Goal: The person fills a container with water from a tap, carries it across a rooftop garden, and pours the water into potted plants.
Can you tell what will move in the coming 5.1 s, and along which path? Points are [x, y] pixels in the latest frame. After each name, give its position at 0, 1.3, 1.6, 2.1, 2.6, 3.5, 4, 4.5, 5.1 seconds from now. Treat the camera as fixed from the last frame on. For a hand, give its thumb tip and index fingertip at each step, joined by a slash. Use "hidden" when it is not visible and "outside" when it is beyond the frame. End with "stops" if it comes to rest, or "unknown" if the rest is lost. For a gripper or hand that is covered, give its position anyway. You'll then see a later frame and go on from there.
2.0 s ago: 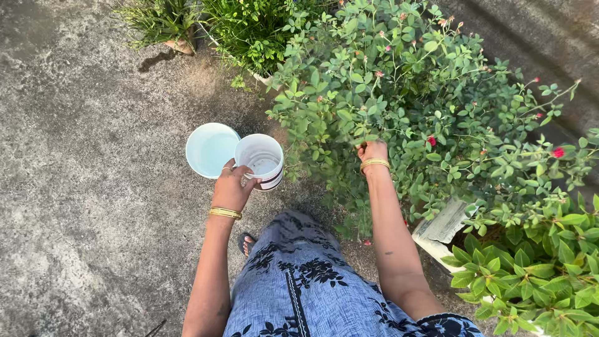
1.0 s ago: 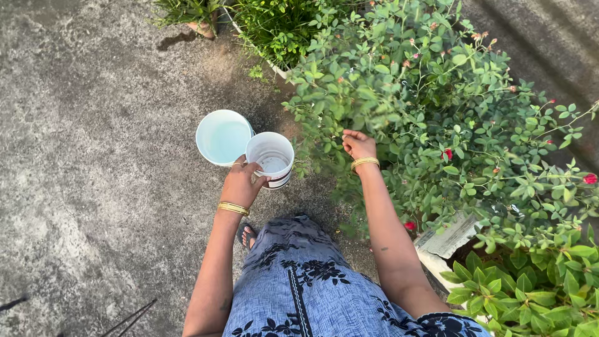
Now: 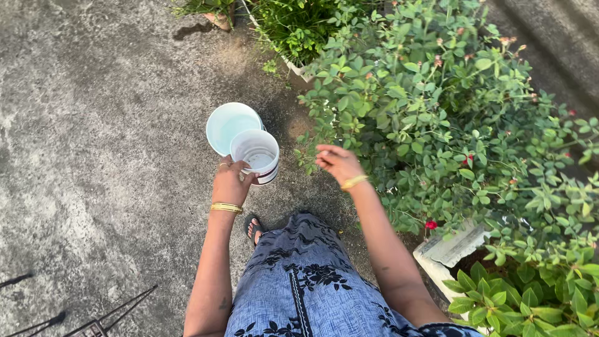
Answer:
small white and maroon paint tub: [256, 155] [226, 131] [235, 125] [237, 125] [232, 124] [242, 127] [238, 133] [260, 134] [306, 144]
left hand: [257, 176]/[246, 166] [217, 150]/[214, 142] [224, 143]/[222, 130] [225, 142]/[224, 131] [220, 141]/[219, 129] [230, 144]/[228, 133] [227, 151]/[225, 139] [247, 151]/[246, 140] [282, 161]/[285, 146]
right hand: [325, 155]/[319, 149] [307, 106]/[306, 110] [324, 99]/[321, 102] [336, 119]/[326, 117] [335, 125]/[327, 122] [316, 157]/[313, 159] [300, 145]/[298, 150] [324, 150]/[320, 151] [389, 159]/[377, 148]

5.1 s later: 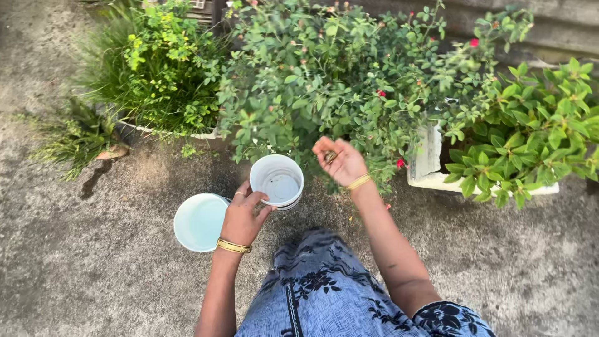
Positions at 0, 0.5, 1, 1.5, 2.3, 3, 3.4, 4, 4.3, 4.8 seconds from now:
small white and maroon paint tub: [277, 182] [322, 156] [341, 152] [337, 147] [320, 158] [187, 285] [169, 295] [148, 196] [160, 198] [191, 211]
left hand: [272, 209]/[264, 197] [315, 180]/[310, 169] [339, 173]/[331, 163] [338, 168]/[330, 161] [321, 181]/[310, 171] [203, 304]/[190, 299] [182, 317]/[168, 311] [147, 267]/[129, 267] [178, 260]/[171, 264] [202, 245]/[200, 253]
right hand: [338, 140]/[323, 140] [395, 111]/[392, 101] [397, 70]/[393, 68] [346, 65]/[349, 58] [374, 92]/[369, 86] [218, 274]/[190, 283] [198, 294]/[188, 297] [166, 207]/[163, 201] [174, 208]/[172, 202] [201, 217]/[200, 214]

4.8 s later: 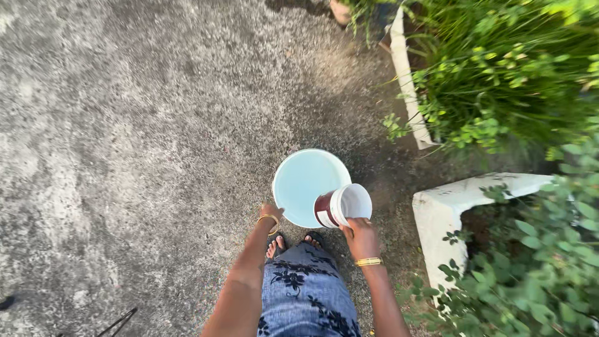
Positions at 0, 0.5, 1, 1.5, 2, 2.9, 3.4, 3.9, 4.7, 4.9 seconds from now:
small white and maroon paint tub: [343, 206] [344, 208] [354, 198] [316, 181] [328, 163] [348, 182] [361, 214] [44, 303] outside outside
large white bucket: [310, 186] [314, 184] [330, 173] [331, 179] [329, 173] [307, 155] [307, 155] [307, 155] [307, 155] hidden
left hand: [290, 206]/[277, 203] [290, 201]/[281, 195] [313, 193]/[298, 187] [304, 187]/[294, 175] [293, 168]/[290, 159] [315, 207]/[316, 179] [347, 268]/[307, 188] outside outside outside
right hand: [342, 227]/[345, 222] [343, 229]/[347, 223] [353, 221]/[355, 216] [316, 182]/[328, 178] [322, 175]/[326, 172] [349, 213]/[347, 207] [371, 281]/[370, 275] outside outside outside

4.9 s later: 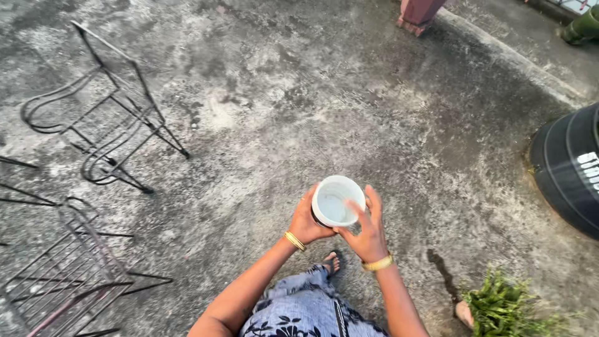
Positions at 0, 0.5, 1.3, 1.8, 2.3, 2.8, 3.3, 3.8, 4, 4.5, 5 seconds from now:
small white and maroon paint tub: [338, 202] [407, 137] [472, 34] [517, 8] [562, 8] outside outside outside outside outside outside
left hand: [340, 231]/[320, 184] [411, 162]/[391, 120] [466, 43]/[463, 21] [513, 12]/outside [551, 11]/outside outside outside outside outside outside outside
right hand: [335, 228]/[348, 201] [401, 163]/[428, 130] [460, 46]/[484, 37] [502, 18]/[529, 13] [543, 8]/[566, 11] outside outside outside outside outside outside

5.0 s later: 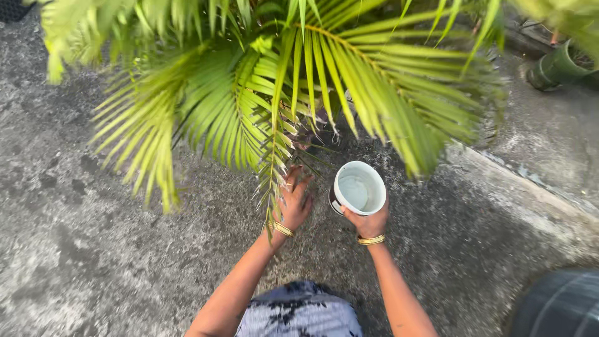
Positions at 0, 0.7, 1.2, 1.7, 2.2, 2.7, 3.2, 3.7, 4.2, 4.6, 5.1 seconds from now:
small white and maroon paint tub: [358, 189] [360, 159] [377, 182] [343, 139] [331, 93] [327, 88] [327, 83] [328, 80] [332, 81] [335, 89] [310, 154]
left hand: [308, 199]/[311, 178] [299, 186]/[295, 174] [299, 199]/[295, 182] [292, 202]/[288, 182] [292, 197]/[289, 178] [294, 196]/[292, 177] [290, 194]/[289, 176] [287, 195]/[286, 177] [286, 195]/[285, 178] [287, 198]/[287, 180] [292, 200]/[276, 175]
right hand: [343, 207]/[372, 183] [350, 169]/[373, 154] [367, 187]/[388, 175] [334, 138]/[353, 125] [319, 97]/[348, 78] [316, 98]/[340, 74] [317, 93]/[339, 68] [318, 90]/[341, 62] [326, 77]/[337, 61] [324, 98]/[350, 74] [303, 158]/[321, 142]

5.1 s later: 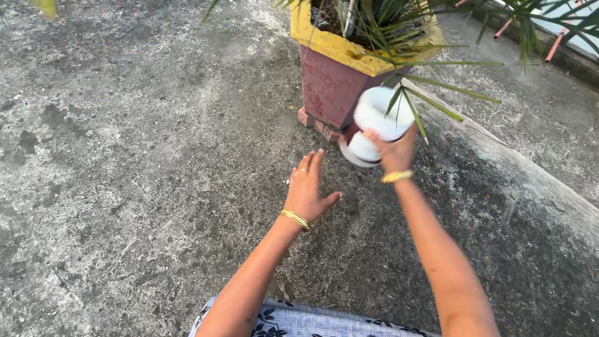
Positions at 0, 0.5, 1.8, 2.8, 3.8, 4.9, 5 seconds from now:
small white and maroon paint tub: [378, 126] [316, 136] outside hidden [275, 121] [276, 143] [274, 145]
left hand: [340, 196]/[320, 148] [321, 175]/[277, 134] [310, 33]/outside outside [291, 146]/[237, 134] [289, 163]/[246, 158] [286, 166]/[243, 159]
right hand: [366, 132]/[400, 109] [326, 147]/[332, 119] [360, 85]/[360, 57] [355, 97]/[359, 60] [354, 103]/[361, 59] [360, 87]/[366, 62] [357, 83]/[366, 63]

